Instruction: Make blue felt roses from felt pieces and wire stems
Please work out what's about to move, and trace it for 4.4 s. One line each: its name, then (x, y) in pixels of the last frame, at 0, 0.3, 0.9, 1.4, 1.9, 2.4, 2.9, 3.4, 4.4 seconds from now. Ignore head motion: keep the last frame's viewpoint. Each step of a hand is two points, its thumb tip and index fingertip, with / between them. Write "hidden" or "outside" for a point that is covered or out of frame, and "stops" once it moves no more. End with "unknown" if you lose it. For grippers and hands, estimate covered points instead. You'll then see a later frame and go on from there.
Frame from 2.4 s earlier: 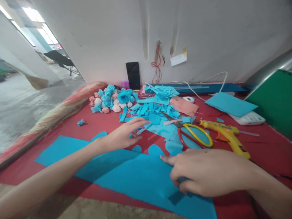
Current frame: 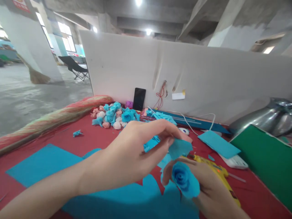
blue felt rose on wire stem: (184, 179) (180, 160) (181, 155) (177, 154) (195, 150) (198, 149) (199, 149) (193, 149) (190, 148)
blue felt petal: (180, 148) (179, 144) (181, 144) (173, 144) (185, 142) (186, 143) (186, 145) hidden hidden
left hand: (170, 141)/(183, 141) (168, 138)/(181, 135) (168, 142)/(186, 136) (158, 140)/(184, 137) (182, 152)/(196, 166) (179, 153)/(192, 172) (189, 160)/(201, 180) (192, 167)/(195, 174) (192, 162)/(188, 172)
right hand: (174, 174)/(168, 192) (172, 168)/(170, 188) (174, 164)/(171, 182) (173, 164)/(168, 178) (183, 162)/(177, 166) (182, 161)/(177, 162) (184, 165)/(178, 168) (183, 164)/(177, 167) (184, 163)/(173, 158)

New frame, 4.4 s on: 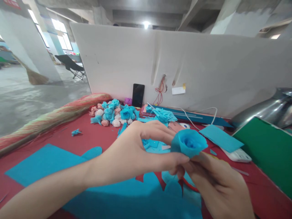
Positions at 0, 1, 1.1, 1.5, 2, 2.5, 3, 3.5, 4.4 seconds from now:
blue felt rose on wire stem: (189, 144) (186, 146) (186, 146) (188, 146) (198, 144) (201, 148) (200, 148) (195, 145) (185, 150)
left hand: (192, 161)/(188, 171) (188, 161)/(183, 172) (189, 160)/(186, 170) (190, 164)/(191, 168) (189, 156)/(206, 163) (194, 163)/(201, 171) (193, 166)/(207, 176) (192, 158)/(197, 178) (180, 158)/(172, 183)
right hand: (183, 161)/(171, 157) (179, 164)/(169, 173) (181, 163)/(170, 174) (185, 165)/(178, 182) (191, 160)/(183, 169) (187, 162)/(183, 185) (188, 166)/(176, 178) (182, 158)/(175, 180) (175, 166)/(162, 184)

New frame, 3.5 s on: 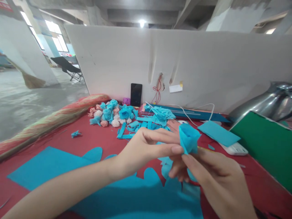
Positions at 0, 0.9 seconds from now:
blue felt rose on wire stem: (189, 139) (180, 144)
left hand: (185, 151)/(190, 169) (175, 152)/(168, 175)
right hand: (178, 152)/(171, 173) (171, 159)/(160, 178)

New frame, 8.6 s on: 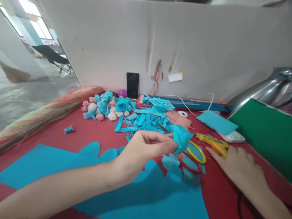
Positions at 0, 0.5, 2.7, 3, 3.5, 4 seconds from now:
left hand: (177, 144)/(177, 152) (175, 142)/(177, 150) (165, 144)/(170, 152) (161, 139)/(167, 156) (158, 141)/(166, 159) (162, 143)/(167, 161)
right hand: (210, 147)/(223, 148) (175, 163)/(169, 160) (181, 158)/(190, 193) (178, 157)/(185, 182) (177, 161)/(181, 179) (171, 161)/(187, 188)

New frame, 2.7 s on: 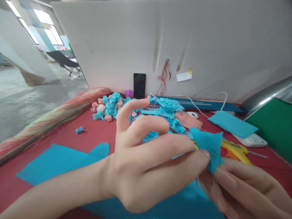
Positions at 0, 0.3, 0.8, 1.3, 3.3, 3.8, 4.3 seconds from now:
blue felt rose on wire stem: (208, 148) (207, 148) (207, 148) (204, 147) (193, 144) (193, 145) (195, 147)
left hand: (189, 151)/(196, 161) (185, 146)/(194, 166) (182, 149)/(192, 170) (188, 151)/(194, 171) (199, 161)/(168, 185) (196, 158)/(168, 186) (194, 155)/(169, 185)
right hand: (211, 170)/(222, 211) (207, 168)/(219, 200) (204, 172)/(212, 194) (196, 171)/(217, 203) unknown

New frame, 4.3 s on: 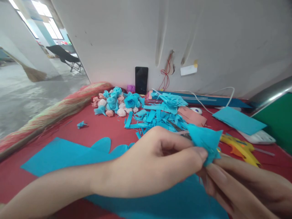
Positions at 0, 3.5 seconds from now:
blue felt rose on wire stem: (206, 142) (222, 140)
left hand: (206, 151)/(177, 184) (236, 164)/(247, 168)
right hand: (200, 167)/(209, 195) (219, 164)/(209, 168)

